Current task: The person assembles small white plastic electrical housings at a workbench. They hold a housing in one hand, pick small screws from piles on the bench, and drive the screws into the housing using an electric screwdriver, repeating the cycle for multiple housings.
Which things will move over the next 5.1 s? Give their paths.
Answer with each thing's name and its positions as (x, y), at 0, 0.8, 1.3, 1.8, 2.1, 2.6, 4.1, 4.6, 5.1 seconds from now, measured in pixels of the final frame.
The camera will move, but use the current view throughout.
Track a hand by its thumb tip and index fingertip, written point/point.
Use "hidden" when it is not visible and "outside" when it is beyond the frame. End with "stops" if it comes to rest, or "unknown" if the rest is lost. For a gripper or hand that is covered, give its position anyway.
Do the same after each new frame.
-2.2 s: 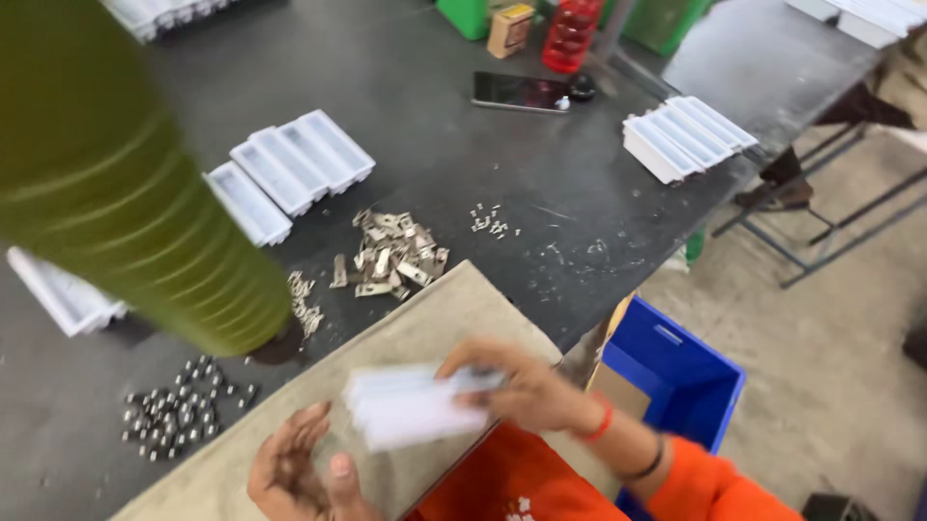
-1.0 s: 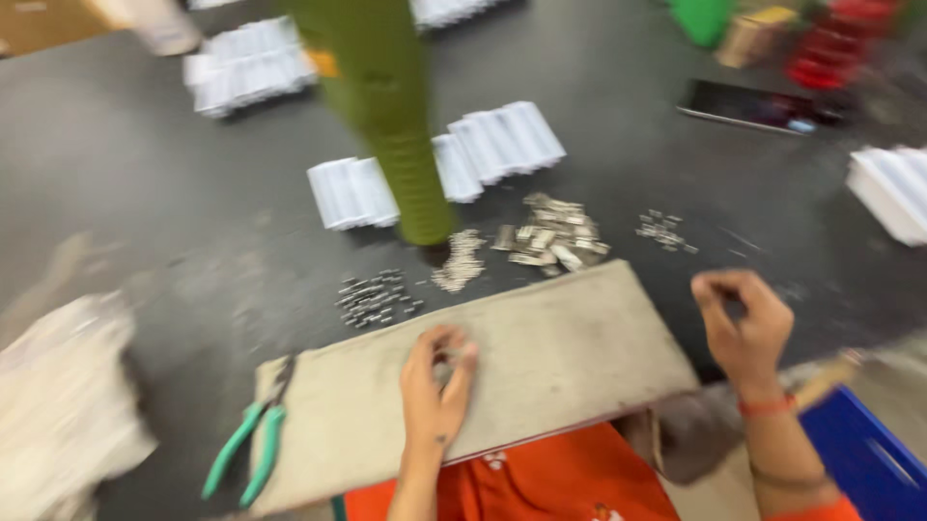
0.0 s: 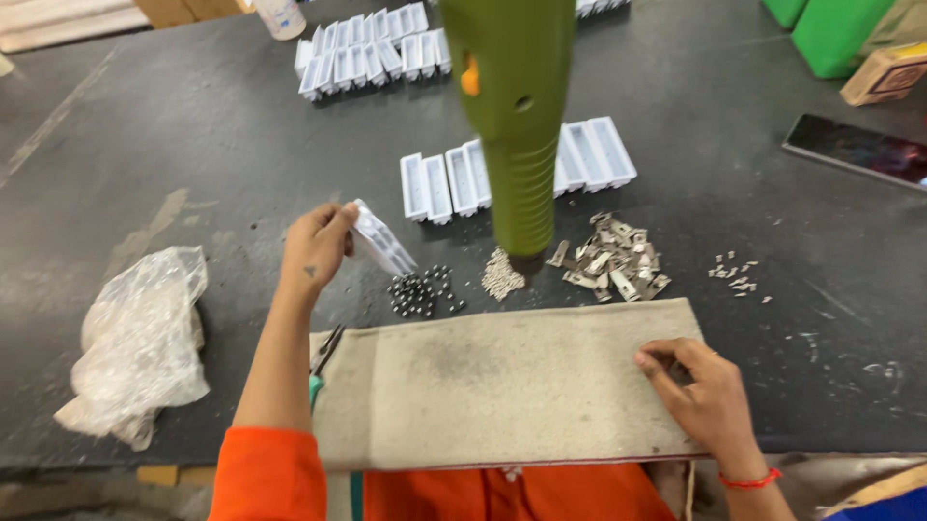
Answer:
white plastic housing: (381, 239) (492, 373) (492, 373) (492, 373) (492, 373) (492, 373) (499, 384) stops
green electric screwdriver: (514, 101) (514, 101) (597, 221) (594, 295) (585, 290) (583, 288) (631, 293) (628, 293) (612, 291)
left hand: (353, 209)/(359, 228) (410, 248)/(411, 245) (424, 296)/(424, 287) (443, 303)/(438, 291) (446, 300)/(437, 288) (445, 301)/(436, 291) (486, 368)/(478, 359) (488, 377)/(483, 364) (487, 377)/(483, 364)
right hand: (642, 359)/(649, 350) (666, 325)/(654, 322) (499, 200)/(497, 204) (521, 286)/(523, 284) (514, 287)/(518, 279) (510, 283)/(516, 271) (549, 287)/(569, 270) (546, 291)/(563, 277) (527, 289)/(541, 275)

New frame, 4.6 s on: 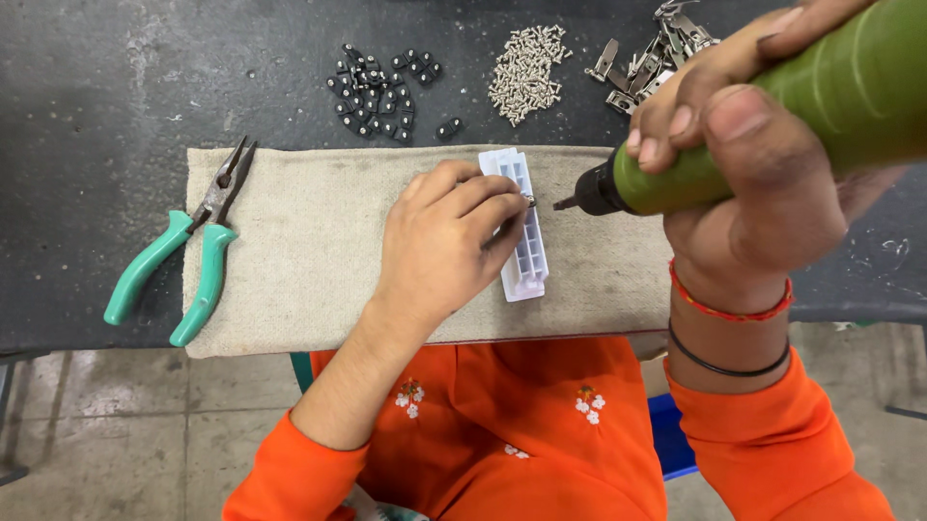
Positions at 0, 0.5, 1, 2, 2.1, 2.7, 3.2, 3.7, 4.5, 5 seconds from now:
white plastic housing: (519, 227) (519, 226) (518, 222) (520, 219) (521, 217) (518, 211) (525, 208) (525, 224) (523, 256) (529, 253)
green electric screwdriver: (789, 116) (765, 110) (760, 96) (761, 65) (764, 56) (756, 10) outside outside (876, 65) (818, 136)
small black terminal connector: (526, 203) (524, 202) (520, 198) (522, 200) (522, 198) (521, 199) (528, 196) (545, 211) (531, 240) (532, 244)
left hand: (519, 221)/(517, 203) (517, 220)/(514, 203) (517, 217)/(512, 199) (553, 248)/(483, 173) (552, 246)/(485, 173) (565, 257)/(484, 179) (578, 265)/(489, 185) (522, 281)/(493, 245) (551, 298)/(503, 255) (546, 307)/(488, 227)
right hand: (742, 95)/(776, 72) (693, 88)/(724, 64) (675, 87)/(703, 40) (668, 60)/(696, 25) (653, 62)/(687, 15) (633, 45)/outside (584, 69)/outside outside outside (738, 165)/(764, 123)

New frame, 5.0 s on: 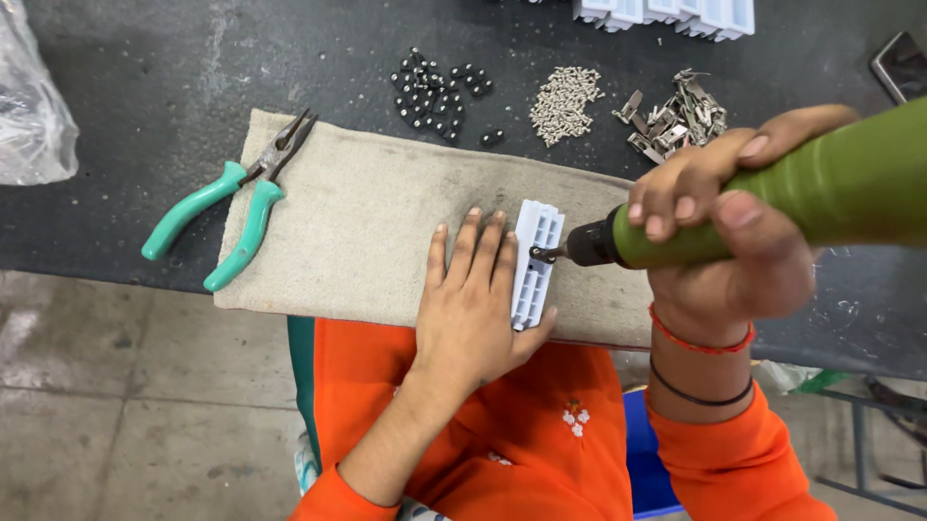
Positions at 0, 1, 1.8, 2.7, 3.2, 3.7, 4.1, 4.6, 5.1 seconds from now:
white plastic housing: (535, 265) (535, 259) (534, 254) (547, 246) (611, 238) (597, 232) (593, 234) (562, 234) (537, 230)
green electric screwdriver: (789, 195) (762, 203) (755, 213) (874, 153) outside (915, 184) outside (777, 30) outside
small black terminal connector: (543, 255) (547, 252) (543, 247) (576, 232) hidden hidden hidden hidden hidden
left hand: (548, 312)/(505, 234) (540, 299)/(526, 243) (535, 285)/(516, 261) (549, 263)/(544, 228) (650, 261)/(626, 182) (626, 240)/(609, 198) (620, 247)/(608, 204) (597, 244)/(573, 208) (565, 244)/(544, 212)
right hand: (739, 196)/(760, 168) (763, 181)/(760, 154) (747, 182)/(746, 150) outside outside outside outside (871, 207)/(876, 83) (615, 243)/(615, 238)

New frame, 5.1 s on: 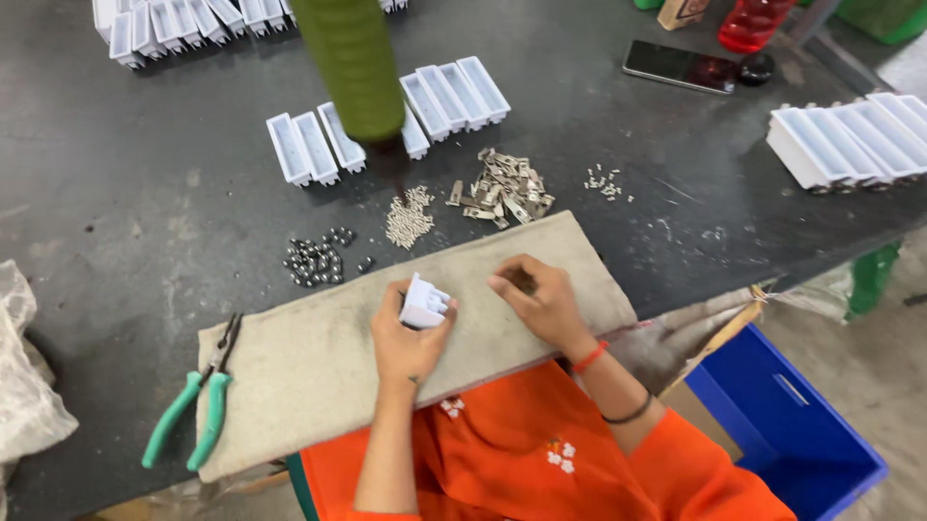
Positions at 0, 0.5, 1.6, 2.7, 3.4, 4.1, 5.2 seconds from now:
left hand: (451, 303)/(424, 289) (449, 311)/(426, 295) (441, 308)/(419, 292) (440, 311)/(414, 288) (449, 308)/(416, 287) (447, 308)/(418, 288) (441, 303)/(406, 276)
right hand: (499, 282)/(502, 278) (497, 284)/(502, 285) (489, 284)/(495, 285) (471, 284)/(481, 282) (478, 287)/(486, 284) (470, 272)/(479, 271) (467, 274)/(477, 273)

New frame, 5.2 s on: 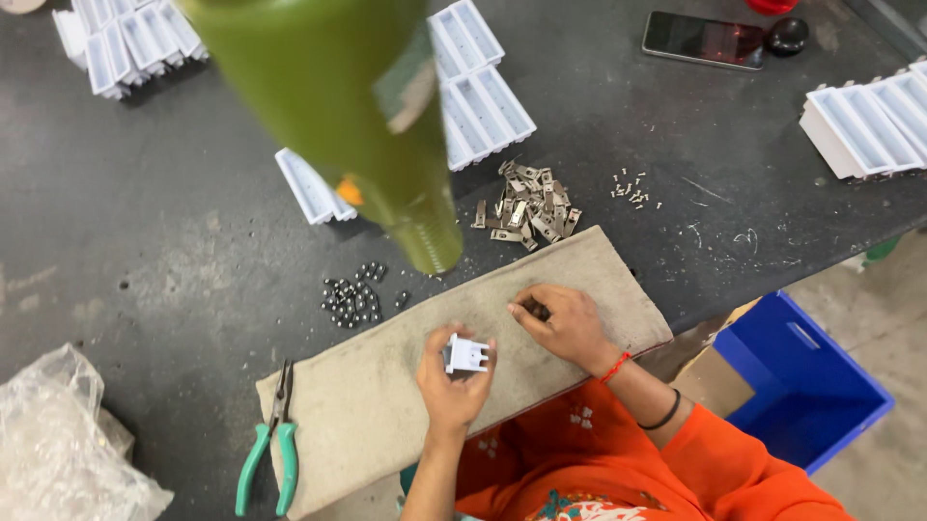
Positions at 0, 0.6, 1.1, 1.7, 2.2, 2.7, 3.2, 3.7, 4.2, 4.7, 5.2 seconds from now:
white plastic housing: (466, 355) (483, 351) (493, 335) (483, 349) (478, 353) (478, 354) (473, 354) (474, 364) (472, 347) stops
flat metal clip: hidden hidden hidden (540, 313) (518, 308) (509, 336) (489, 360) (487, 367) (484, 351) stops
left hand: (492, 346)/(457, 327) (499, 353)/(472, 330) (509, 340)/(478, 313) (503, 347)/(477, 324) (499, 351)/(471, 329) (496, 356)/(473, 330) (495, 367)/(464, 325) (504, 358)/(470, 336) (501, 336)/(471, 314) (511, 338)/(470, 314) (511, 341)/(468, 318)
right hand: (511, 309)/(520, 305) (531, 241)/(525, 210) (529, 229)/(532, 218) (534, 320)/(535, 304) (523, 323)/(526, 306) (522, 356)/(520, 329) (494, 374)/(492, 348) (496, 381)/(495, 357) (480, 245)/(476, 232) (469, 252)/(467, 248) (471, 250)/(471, 243)

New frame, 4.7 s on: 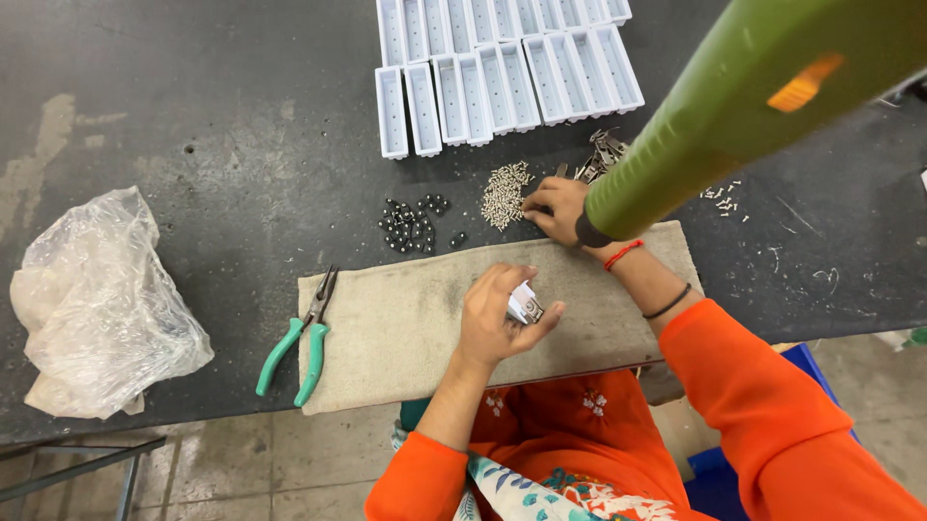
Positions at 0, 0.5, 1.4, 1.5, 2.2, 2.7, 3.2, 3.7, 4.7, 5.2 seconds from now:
white plastic housing: (524, 302) (521, 305) (523, 302) (522, 302) (529, 301) (530, 297) (534, 295) (536, 294) (508, 289) (512, 299)
green electric screwdriver: (753, 94) (753, 94) (753, 94) (753, 94) (753, 94) (714, 93) (764, 256) (763, 283) (710, 330) (719, 281)
flat metal clip: (533, 310) (530, 313) hidden hidden (539, 307) (539, 305) (546, 301) (551, 300) (550, 305) (549, 311)
left hand: (562, 305)/(530, 270) (560, 309)/(525, 274) (562, 311)/(529, 270) (559, 310)/(529, 268) (562, 311)/(532, 268) (570, 301)/(530, 265) (574, 300)/(534, 264) (576, 303)/(539, 260) (580, 301)/(545, 270) (576, 314)/(544, 276)
right hand: (528, 214)/(526, 209) (530, 212)/(531, 206) (546, 317)/(540, 303) (544, 316)/(538, 305) (548, 306)/(551, 293) (653, 200)/(690, 153) (713, 253)/(738, 199) (717, 289)/(723, 255) (755, 362)/(747, 306) (720, 309)/(711, 246)

